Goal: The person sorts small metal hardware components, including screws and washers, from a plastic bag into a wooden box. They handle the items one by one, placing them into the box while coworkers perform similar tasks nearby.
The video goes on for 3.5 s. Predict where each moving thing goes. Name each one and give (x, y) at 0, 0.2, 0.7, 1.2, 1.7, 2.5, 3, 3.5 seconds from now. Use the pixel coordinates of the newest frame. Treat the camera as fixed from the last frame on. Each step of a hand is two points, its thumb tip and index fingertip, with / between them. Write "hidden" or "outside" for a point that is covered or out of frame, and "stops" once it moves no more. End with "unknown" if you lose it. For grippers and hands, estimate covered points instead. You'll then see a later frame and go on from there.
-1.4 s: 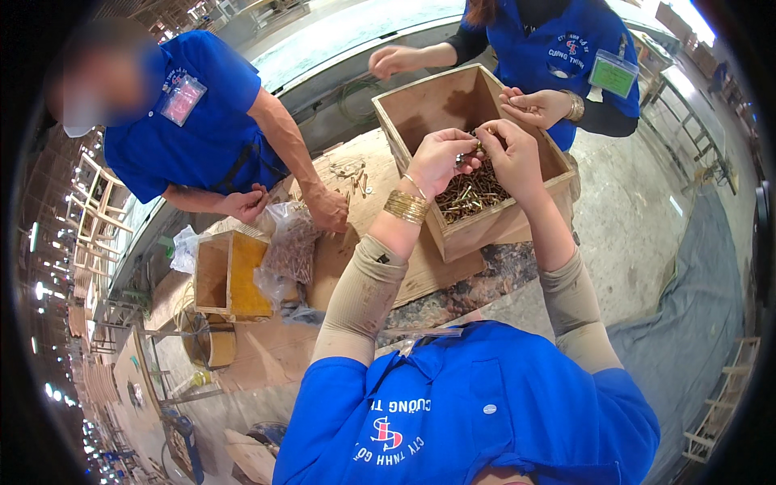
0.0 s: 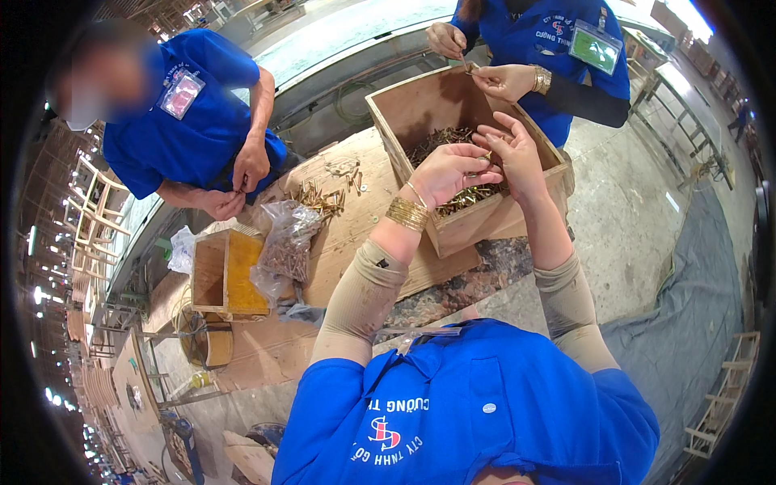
handful of brass screws and washers: (480, 164) (480, 164) (453, 168) (458, 169) (457, 165) (374, 293) (356, 323) (352, 278)
small metal washer: hidden hidden hidden hidden hidden (349, 227) (389, 217) hidden
left hand: (484, 159)/(491, 155) (481, 157)/(488, 155) (463, 152)/(467, 154) (468, 156)/(472, 157) (465, 151)/(473, 151) (376, 279)/(377, 269) (354, 313)/(354, 305) (345, 268)/(350, 261)
right hand: (492, 133)/(495, 118) (486, 137)/(482, 135) (491, 136)/(491, 147) (483, 139)/(491, 130) (475, 155)/(478, 151) (367, 288)/(364, 289) (385, 218)/(391, 212) (352, 225)/(354, 223)

